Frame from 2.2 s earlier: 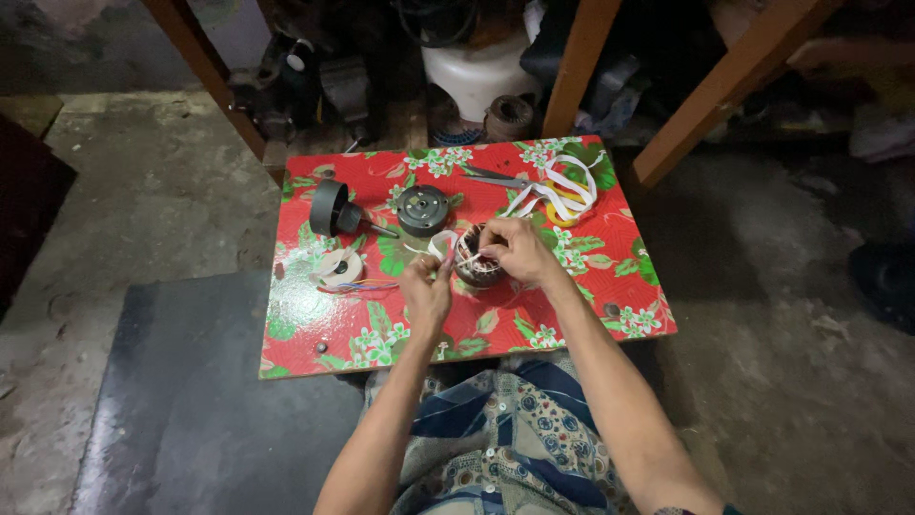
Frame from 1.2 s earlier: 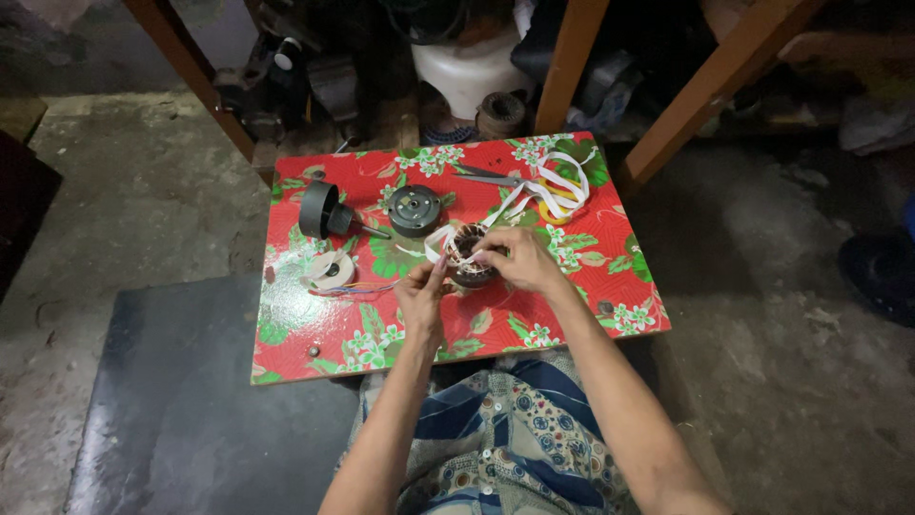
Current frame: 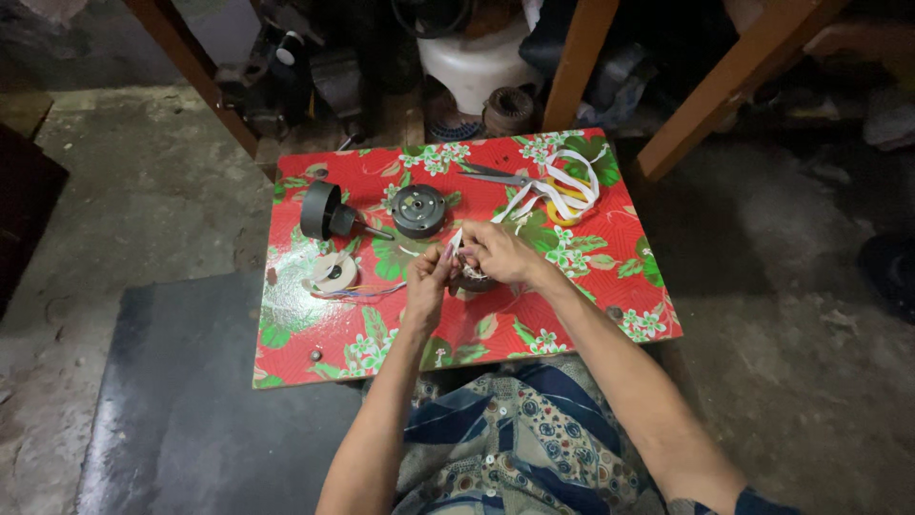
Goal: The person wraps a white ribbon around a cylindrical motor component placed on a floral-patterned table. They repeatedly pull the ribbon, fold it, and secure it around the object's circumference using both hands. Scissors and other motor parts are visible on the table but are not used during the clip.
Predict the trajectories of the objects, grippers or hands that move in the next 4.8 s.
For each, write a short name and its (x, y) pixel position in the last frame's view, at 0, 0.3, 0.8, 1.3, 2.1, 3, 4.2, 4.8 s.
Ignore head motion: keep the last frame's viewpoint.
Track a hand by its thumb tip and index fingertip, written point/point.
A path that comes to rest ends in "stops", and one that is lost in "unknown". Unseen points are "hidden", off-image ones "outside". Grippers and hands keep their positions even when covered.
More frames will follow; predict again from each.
white ribbon: (455, 245) (456, 242) (460, 243) (462, 242) (466, 246) (529, 259) (549, 206) (547, 204)
left hand: (450, 252)/(454, 264) (450, 254)/(453, 265) (457, 259)/(462, 264) (454, 259)/(459, 249) (462, 259)/(448, 243) (454, 258)/(448, 257) (461, 269)/(459, 263) (446, 262)/(449, 251)
right hand: (464, 248)/(478, 250) (471, 242)/(478, 249) (466, 245)/(477, 246) (474, 242)/(474, 246) (469, 248)/(468, 250) (565, 233)/(582, 238) (468, 264)/(462, 258) (469, 267)/(463, 261)

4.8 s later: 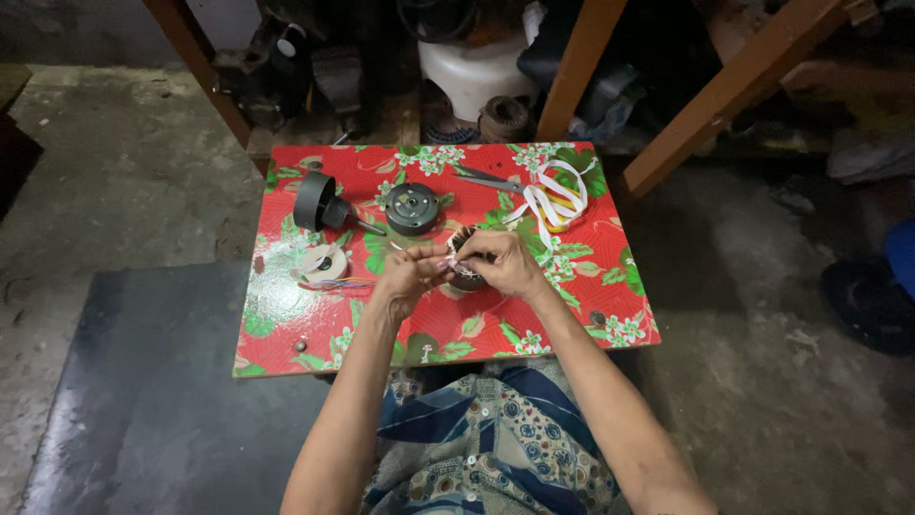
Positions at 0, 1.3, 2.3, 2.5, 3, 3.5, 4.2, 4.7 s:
white ribbon: (543, 209) (544, 217) (546, 211) (547, 212) (544, 211) (545, 210) (540, 229) (539, 224)
copper-wound motor stator with wires: (466, 263) (467, 260) (466, 263) (467, 263) (468, 260) (471, 259) (472, 258) (461, 245)
left hand: (442, 261)/(445, 250) (438, 259)/(435, 247) (446, 264)/(444, 264) (446, 266)/(444, 266) (444, 265)/(442, 268) (446, 268)/(446, 271) (467, 235)/(468, 227) (443, 235)/(432, 222)
right hand: (465, 265)/(460, 258) (459, 262)/(467, 256) (468, 267)/(473, 260) (474, 257)/(475, 252) (488, 250)/(494, 248) (497, 253)/(500, 252) (529, 260)/(533, 256) (530, 257)/(534, 256)

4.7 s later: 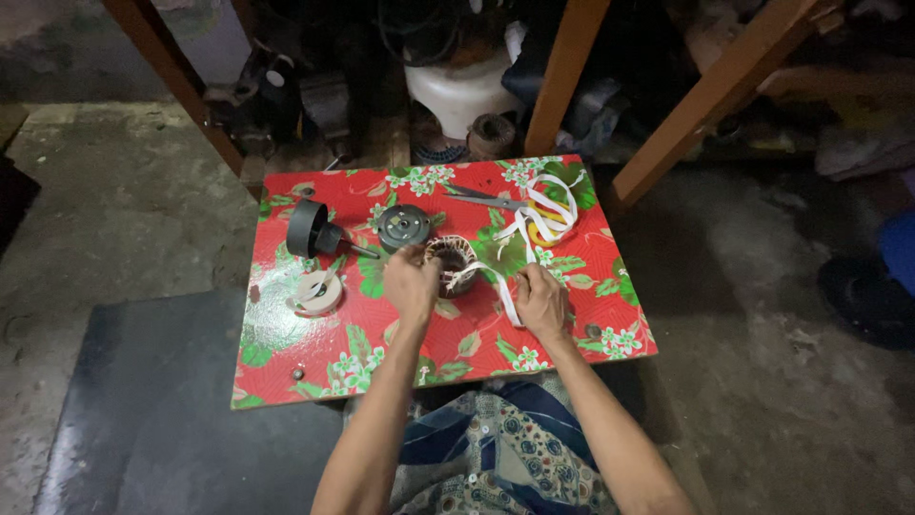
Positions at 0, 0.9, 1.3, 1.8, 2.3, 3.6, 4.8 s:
white ribbon: (528, 243) (524, 286) (523, 264) (512, 265) (504, 281) (556, 297) (422, 377)
left hand: (433, 257)/(422, 245) (395, 259)/(403, 279) (454, 272)/(440, 249) (475, 285)/(475, 289) (454, 300)/(455, 310) (509, 323)/(517, 329) (429, 286)/(419, 281)
right hand: (520, 276)/(524, 275) (503, 225)/(507, 224) (501, 267)/(502, 269) (490, 297)/(496, 296) (472, 320)/(477, 316) (594, 211)/(593, 218) (494, 298)/(499, 303)

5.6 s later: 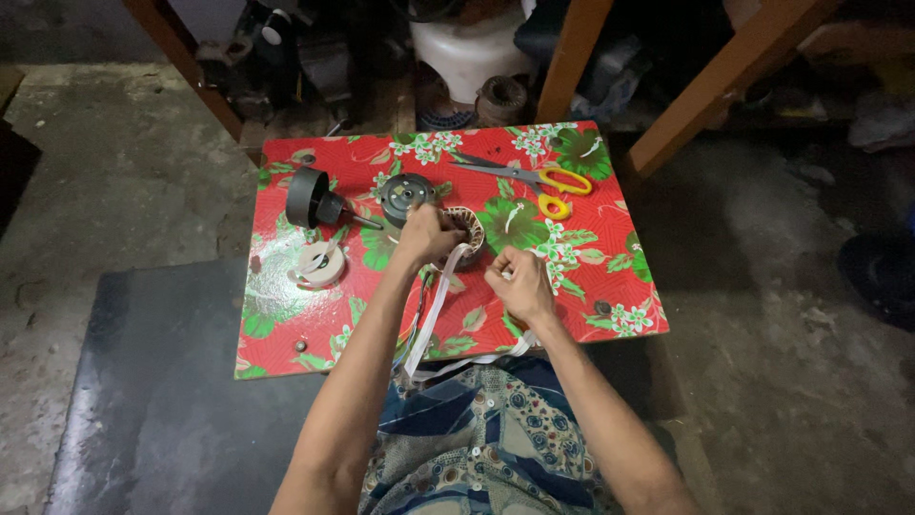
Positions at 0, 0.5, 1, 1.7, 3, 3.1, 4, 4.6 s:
white ribbon: (419, 351) (417, 353) (416, 353) (417, 353) (419, 350) (420, 349) (490, 302) (506, 267)
left hand: (463, 234)/(455, 233) (461, 238)/(456, 235) (464, 240)/(456, 238) (467, 243)/(452, 241) (449, 235)/(444, 224) (446, 229)/(439, 219) (471, 201)/(466, 195) (453, 253)/(445, 264)
right hand: (489, 270)/(497, 273) (488, 268)/(495, 266) (482, 264)/(490, 265) (477, 265)/(482, 265) (482, 261)/(487, 261) (482, 259)/(488, 260) (484, 238)/(477, 221) (461, 158)/(461, 154)

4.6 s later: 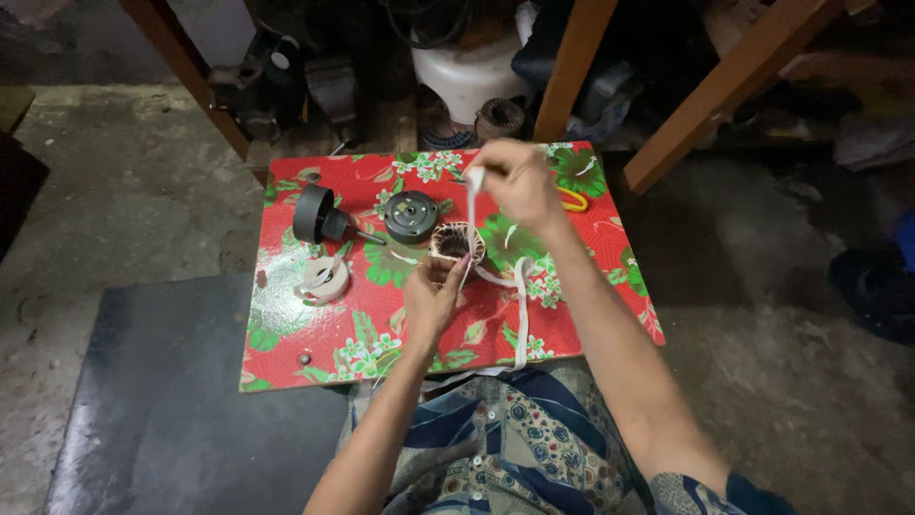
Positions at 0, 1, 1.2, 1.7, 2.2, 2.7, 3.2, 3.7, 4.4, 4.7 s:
white ribbon: (515, 280) (479, 298) (476, 293) (505, 212) (477, 291) (475, 257) (485, 230) (484, 282) (470, 254) (470, 227)
left hand: (462, 267)/(454, 277) (476, 311)/(481, 311) (479, 306)/(483, 311) (474, 303)/(479, 307) (469, 301)/(476, 305) (471, 295)/(479, 299) (496, 300)/(496, 307) (488, 292)/(494, 298) (491, 294)/(491, 295) (494, 292)/(481, 290)
right hand: (474, 175)/(474, 171) (475, 256)/(474, 250) (468, 244)/(470, 237) (601, 78)/(604, 78) (474, 257)/(470, 250) (468, 190)/(476, 185) (514, 176)/(518, 172) (467, 259)/(469, 247) (453, 215)/(460, 209) (453, 184)/(462, 177)

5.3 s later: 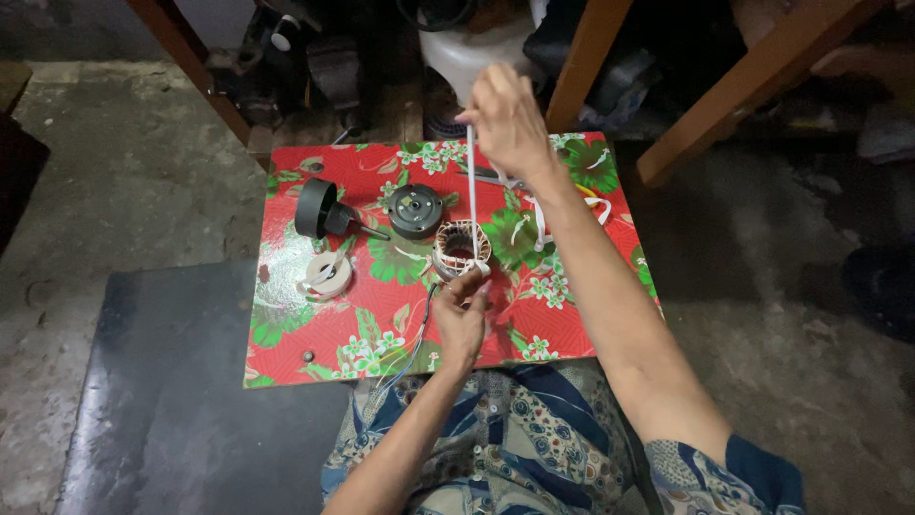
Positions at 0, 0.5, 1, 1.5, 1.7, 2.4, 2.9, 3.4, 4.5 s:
white ribbon: (473, 207) (521, 188) (527, 199) (527, 199) (527, 199) (522, 199) (517, 194) (519, 198) (520, 201)
copper-wound motor stator with wires: (462, 252) (464, 251) (470, 258) (475, 264) (477, 262) (473, 263) stops
left hand: (485, 286)/(482, 272) (479, 319)/(467, 301) (470, 310)/(436, 271) (447, 259)/(440, 247) (478, 251)/(470, 245) (474, 250)/(469, 256) (462, 245)/(459, 248) (465, 235)/(464, 236) (471, 294)/(468, 271)
right hand: (458, 113)/(480, 109) (496, 211)/(502, 213) (513, 236)/(490, 227) (510, 261)/(507, 244) (513, 261)/(506, 247) (508, 259)/(504, 246) (507, 252)/(509, 244) (461, 260)/(472, 250) (471, 237)/(483, 238)

